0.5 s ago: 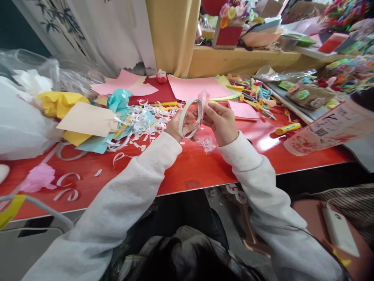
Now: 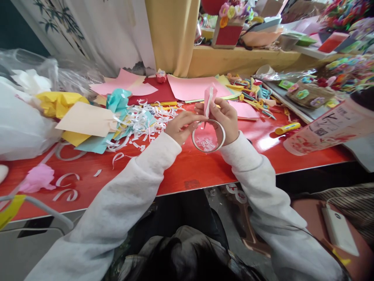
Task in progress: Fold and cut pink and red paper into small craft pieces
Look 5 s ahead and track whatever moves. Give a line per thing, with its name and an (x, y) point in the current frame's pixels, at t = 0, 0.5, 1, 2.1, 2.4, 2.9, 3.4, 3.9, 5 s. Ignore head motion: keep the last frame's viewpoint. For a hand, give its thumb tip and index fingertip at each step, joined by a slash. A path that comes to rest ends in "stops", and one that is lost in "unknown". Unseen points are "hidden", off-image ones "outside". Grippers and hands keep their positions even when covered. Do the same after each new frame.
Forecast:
folded pink paper piece: (210, 101) (204, 102) (196, 96) (199, 97) (196, 98) (197, 99) (196, 100) (194, 101) (199, 113)
thin white tape roll: (209, 136) (213, 139) (204, 136) (198, 138) (194, 138) (184, 136) (192, 140) (190, 140) (197, 150)
left hand: (200, 124)/(205, 122) (202, 121)/(203, 119) (196, 115)/(201, 116) (193, 111)/(194, 119) (196, 117)/(197, 120) (190, 114)/(195, 118) (194, 117)/(195, 121) (193, 115)/(193, 123) (202, 126)/(201, 132)
right hand: (211, 100)/(207, 102) (207, 104)/(201, 104) (197, 114)/(190, 112) (196, 113)/(191, 111) (195, 114)/(189, 113) (196, 115)/(191, 115) (194, 114)/(188, 112) (192, 117)/(186, 114) (199, 111)/(198, 121)

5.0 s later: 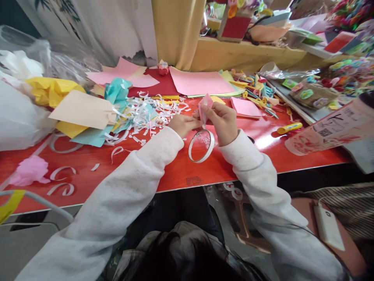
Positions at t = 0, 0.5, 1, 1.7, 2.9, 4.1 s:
folded pink paper piece: (205, 108) (204, 104) (208, 103) (213, 101) (209, 111) (194, 130)
thin white tape roll: (201, 146) (199, 143) (202, 145) (207, 144) (185, 116) (182, 106)
left hand: (207, 121)/(205, 127) (209, 116)/(203, 125) (209, 119)/(201, 127) (209, 122)/(203, 122) (194, 107)/(195, 108) (196, 109)/(197, 109)
right hand: (206, 106)/(203, 116) (206, 105)/(197, 107) (208, 104)/(201, 106) (213, 102)/(205, 102) (223, 91)/(204, 124) (188, 125)/(200, 130)

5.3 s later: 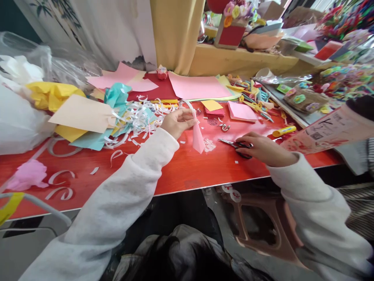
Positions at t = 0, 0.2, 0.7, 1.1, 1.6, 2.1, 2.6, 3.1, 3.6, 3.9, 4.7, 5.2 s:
folded pink paper piece: (198, 138) (200, 142) (201, 145) (206, 150) (209, 154) (211, 154) (210, 154) (204, 154) (190, 149) (184, 144) (189, 140) (189, 149)
thin white tape roll: (187, 109) (194, 104) (205, 109) (201, 125) (204, 129) (206, 131) (208, 128) (209, 127) (206, 130) (194, 108) (200, 145) (200, 145)
black-handled scissors: (238, 146) (239, 146) (228, 150) (220, 148) (221, 150) (221, 151) (219, 150) (227, 143) (233, 149) (228, 150) (236, 121) (227, 123)
left hand: (197, 121)/(196, 114) (201, 123)/(199, 114) (205, 129)/(204, 112) (209, 133)/(210, 113) (212, 138)/(215, 119) (213, 138)/(215, 119) (213, 136)/(218, 116) (210, 136)/(216, 115) (208, 136)/(203, 131) (197, 123)/(194, 125) (198, 133)/(200, 113) (204, 138)/(202, 126)
right hand: (240, 148)/(237, 143) (242, 152)/(240, 143) (233, 165)/(216, 146) (222, 156)/(208, 144) (221, 157)/(213, 156) (218, 156)/(218, 160) (217, 155)/(218, 162) (228, 147)/(218, 145) (227, 152)/(208, 155) (221, 154)/(204, 151) (218, 126)/(219, 117) (207, 132)/(209, 119)

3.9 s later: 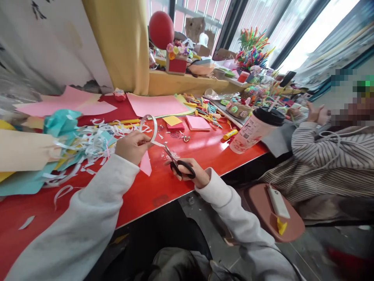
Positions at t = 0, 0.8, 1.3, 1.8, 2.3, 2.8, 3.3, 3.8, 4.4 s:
folded pink paper piece: (146, 163) (150, 158) (149, 168) (139, 137) (133, 130) (127, 129) (128, 129) (126, 129) (130, 130)
thin white tape roll: (148, 129) (162, 161) stops
black-handled scissors: (176, 163) (180, 138) (173, 141) (178, 140) (172, 145) (163, 156) stops
left hand: (154, 141)/(153, 143) (158, 150)/(156, 133) (163, 155)/(160, 144) (148, 138)/(146, 130) (146, 133)/(142, 133) (142, 128)/(137, 130) (142, 129)/(138, 130) (141, 129)/(136, 130) (145, 132)/(139, 131)
right hand: (175, 167)/(165, 166) (170, 143)/(172, 134) (161, 149)/(163, 137) (165, 146)/(170, 136) (160, 152)/(160, 144) (154, 162)/(153, 161) (154, 162)/(154, 163) (154, 163)/(155, 164) (153, 164)/(157, 167)

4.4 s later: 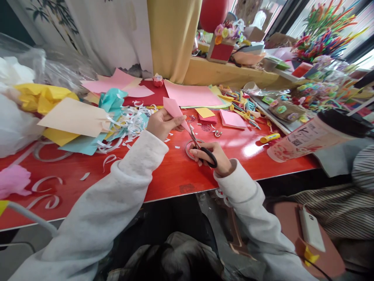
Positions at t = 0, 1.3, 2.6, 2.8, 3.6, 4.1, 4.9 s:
folded pink paper piece: (176, 112) (177, 158) (176, 167) stops
black-handled scissors: (198, 148) (212, 141) (193, 144) stops
left hand: (188, 117)/(181, 115) (169, 153)/(175, 151) (178, 147)/(179, 146) (178, 147)/(179, 147) (147, 122)/(145, 124) (146, 119)/(145, 122) (144, 123)/(146, 126)
right hand: (190, 151)/(190, 155) (204, 138)/(200, 147) (192, 152)/(192, 127) (192, 153)/(190, 129) (192, 152)/(195, 126) (189, 152)/(195, 127) (189, 152)/(196, 128)

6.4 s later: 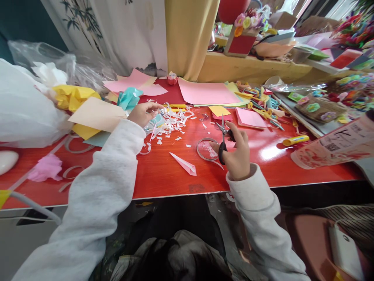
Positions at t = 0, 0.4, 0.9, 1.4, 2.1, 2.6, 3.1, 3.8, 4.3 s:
left hand: (158, 113)/(164, 108) (158, 116)/(163, 109) (159, 114)/(160, 111) (162, 113)/(161, 113) (162, 117)/(162, 121) (160, 120)/(162, 121) unknown
right hand: (213, 141)/(226, 123) (211, 142)/(224, 123) (210, 144)/(222, 125) (211, 144)/(222, 126) (210, 144)/(221, 127) stops

